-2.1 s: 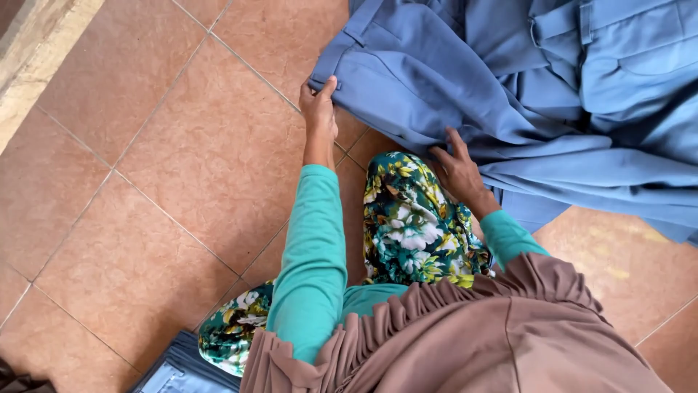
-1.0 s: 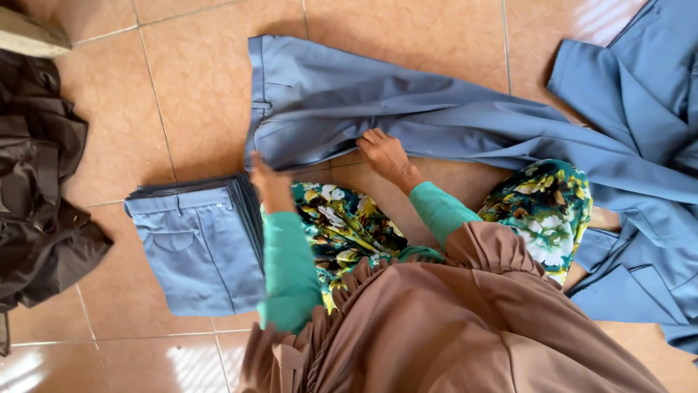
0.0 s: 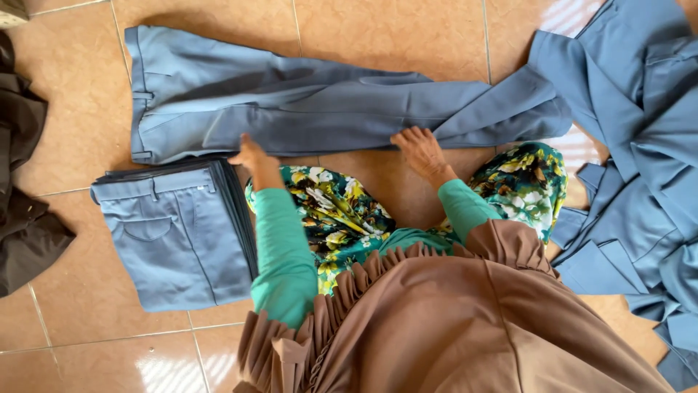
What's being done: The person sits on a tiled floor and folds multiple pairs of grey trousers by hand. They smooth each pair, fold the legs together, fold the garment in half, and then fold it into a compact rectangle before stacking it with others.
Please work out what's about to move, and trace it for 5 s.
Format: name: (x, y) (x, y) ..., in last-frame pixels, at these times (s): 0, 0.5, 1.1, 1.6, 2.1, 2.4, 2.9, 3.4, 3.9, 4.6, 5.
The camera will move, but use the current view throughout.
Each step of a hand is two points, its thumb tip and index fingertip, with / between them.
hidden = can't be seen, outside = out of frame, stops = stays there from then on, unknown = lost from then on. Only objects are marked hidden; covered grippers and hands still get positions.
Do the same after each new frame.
grey-blue trousers: (349, 111) (342, 108) (334, 110) (329, 101) (326, 89) (325, 92) (318, 93) (307, 94) (311, 91) (308, 90) (301, 93)
left hand: (269, 147)/(235, 136) (336, 107)/(344, 126) (325, 143)/(324, 155) (323, 129)/(328, 138) (286, 109)/(289, 127) (280, 103)/(281, 124) (278, 102)/(280, 124) (276, 105)/(281, 126) (271, 100)/(274, 117) (220, 121)/(214, 126) (258, 132)/(242, 123)
right hand: (401, 141)/(397, 141) (417, 119)/(416, 132) (454, 149)/(451, 137) (471, 72)/(479, 58) (448, 120)/(461, 109) (422, 134)/(432, 118) (343, 121)/(348, 122) (366, 117)/(371, 106) (479, 101)/(479, 87) (444, 155)/(429, 144) (444, 122)/(447, 113)

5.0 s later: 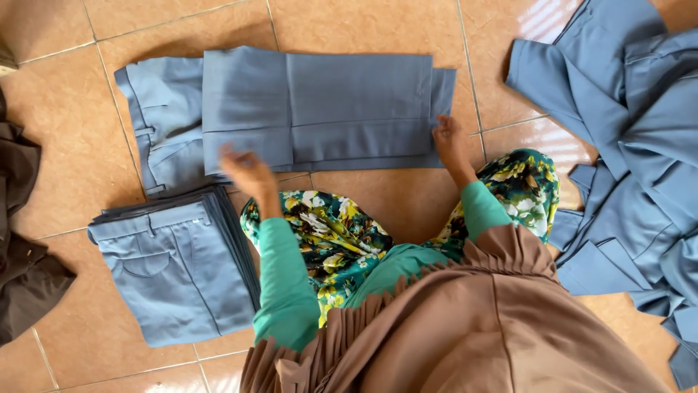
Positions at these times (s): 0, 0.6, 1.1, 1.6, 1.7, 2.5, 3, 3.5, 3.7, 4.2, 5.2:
grey-blue trousers: (289, 112) (294, 113) (294, 113) (295, 116) (300, 118) (308, 119) (306, 117) (304, 116) (313, 122) (352, 112) (321, 111)
left hand: (250, 154)/(233, 147) (294, 159)/(295, 152) (297, 169)/(295, 167) (299, 174)/(300, 168) (307, 177)/(308, 171) (388, 118)/(383, 94) (381, 103)/(374, 78) (344, 110)/(330, 89) (344, 141)/(330, 125) (386, 143)/(376, 127) (342, 126)/(323, 127)
right hand: (433, 128)/(434, 120) (444, 127)/(451, 126) (449, 134)/(454, 133) (437, 135)/(452, 136) (447, 131)/(461, 132) (395, 111)/(399, 88) (401, 93)/(408, 69) (459, 97)/(483, 75) (453, 123)/(485, 108) (516, 81)/(526, 63) (409, 115)/(412, 97)

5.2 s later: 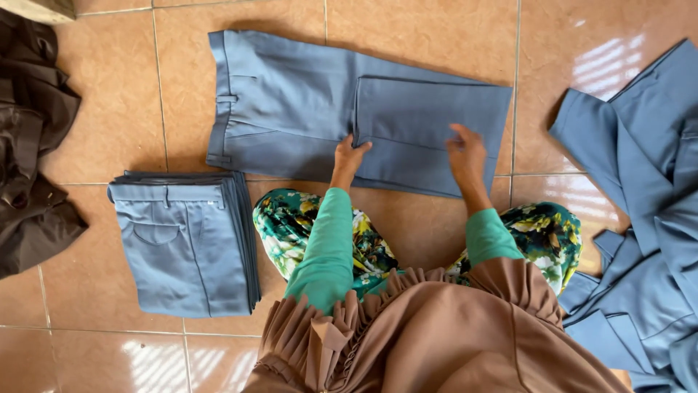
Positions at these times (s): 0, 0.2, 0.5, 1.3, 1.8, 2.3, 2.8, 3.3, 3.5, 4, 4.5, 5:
grey-blue trousers: (358, 118) (357, 114) (359, 117) (365, 120) (364, 118) (368, 126) (462, 146) (422, 147) (423, 143) (421, 145) (419, 144) (417, 137)
left hand: (375, 137)/(356, 133) (364, 142)/(351, 132) (369, 154)/(355, 142) (390, 123)/(381, 100) (394, 108)/(388, 84) (386, 174)/(374, 152) (476, 196)/(470, 179) (366, 151)/(364, 152) (370, 160)/(365, 154) (356, 179)/(344, 166) (392, 170)/(387, 149) (393, 123)/(389, 100)
right hand: (446, 142)/(452, 125) (483, 159)/(504, 143) (494, 151)/(512, 132) (467, 128)/(487, 111) (477, 98)/(491, 78) (499, 151)/(512, 139) (578, 139)/(592, 112) (405, 174)/(411, 148) (456, 178)/(465, 158) (468, 182)/(472, 159) (444, 171)/(452, 150) (437, 118)/(448, 95)

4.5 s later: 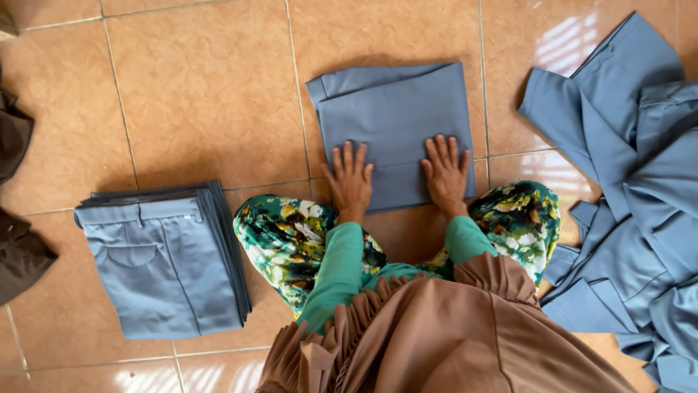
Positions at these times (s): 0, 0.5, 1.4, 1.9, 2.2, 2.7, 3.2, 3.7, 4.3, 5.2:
grey-blue trousers: (395, 136) (391, 131) (392, 132) (394, 133) (392, 137) (340, 158) (376, 124) (378, 128) (381, 128) (207, 187)
left hand: (371, 165)/(363, 144) (367, 118)/(360, 95) (338, 140)/(319, 119) (347, 166)/(325, 163) (352, 169)/(329, 168) (341, 145)/(305, 136) (405, 183)/(399, 160) (340, 139)/(326, 119) (339, 144)/(319, 149) (138, 210)/(130, 212)
right hand: (422, 161)/(427, 139) (410, 108)/(418, 85) (429, 117)/(442, 92) (413, 201)/(426, 159) (414, 219)/(417, 172) (402, 195)/(403, 179) (431, 169)/(436, 161) (432, 173)/(439, 166) (428, 140)/(439, 136) (236, 207)/(240, 182)

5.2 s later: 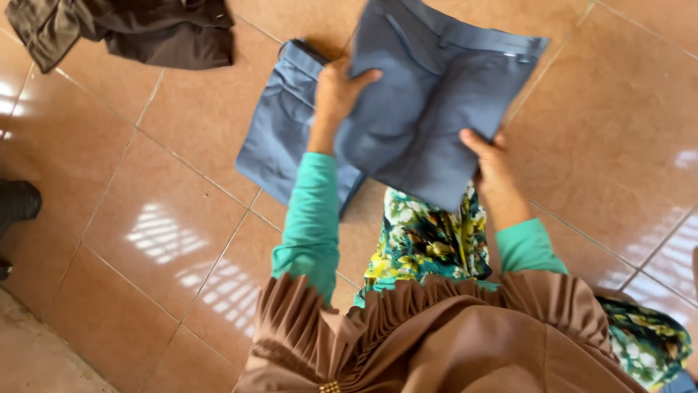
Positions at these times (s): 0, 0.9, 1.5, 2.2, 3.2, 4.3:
grey-blue trousers: (434, 100) (320, 128) (312, 133) stops
left hand: (381, 75)/(365, 71) (273, 128)/(257, 121) (341, 112)/(324, 93) (381, 117)/(363, 96) (541, 163)/(541, 138) outside
right hand: (463, 134)/(475, 118) (332, 177)/(351, 173) (368, 109)/(375, 81) (384, 113)/(392, 85) (566, 177)/(600, 163) outside

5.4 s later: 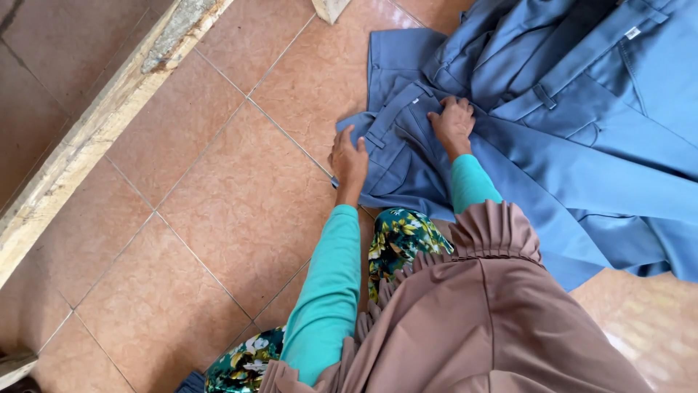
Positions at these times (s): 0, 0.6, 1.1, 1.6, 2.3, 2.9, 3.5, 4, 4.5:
grey-blue trousers: (513, 175) (503, 180) (507, 176) (470, 142) (337, 188) (285, 240) (273, 251) (245, 268) (239, 274)
left hand: (361, 140)/(354, 127) (388, 132)/(402, 100) (354, 123)/(361, 115) (293, 134)/(302, 125) (224, 294)/(227, 294) (205, 340)/(215, 342) (209, 312)/(232, 303) (167, 343)/(186, 337) (240, 291)/(279, 278)
right hand: (429, 113)/(442, 103) (402, 127)/(403, 117) (471, 156)/(484, 148) (450, 129)/(451, 117) (302, 230)/(303, 229) (261, 291)/(264, 287) (329, 261)/(333, 259) (315, 259)/(319, 258) (295, 263)/(299, 259)

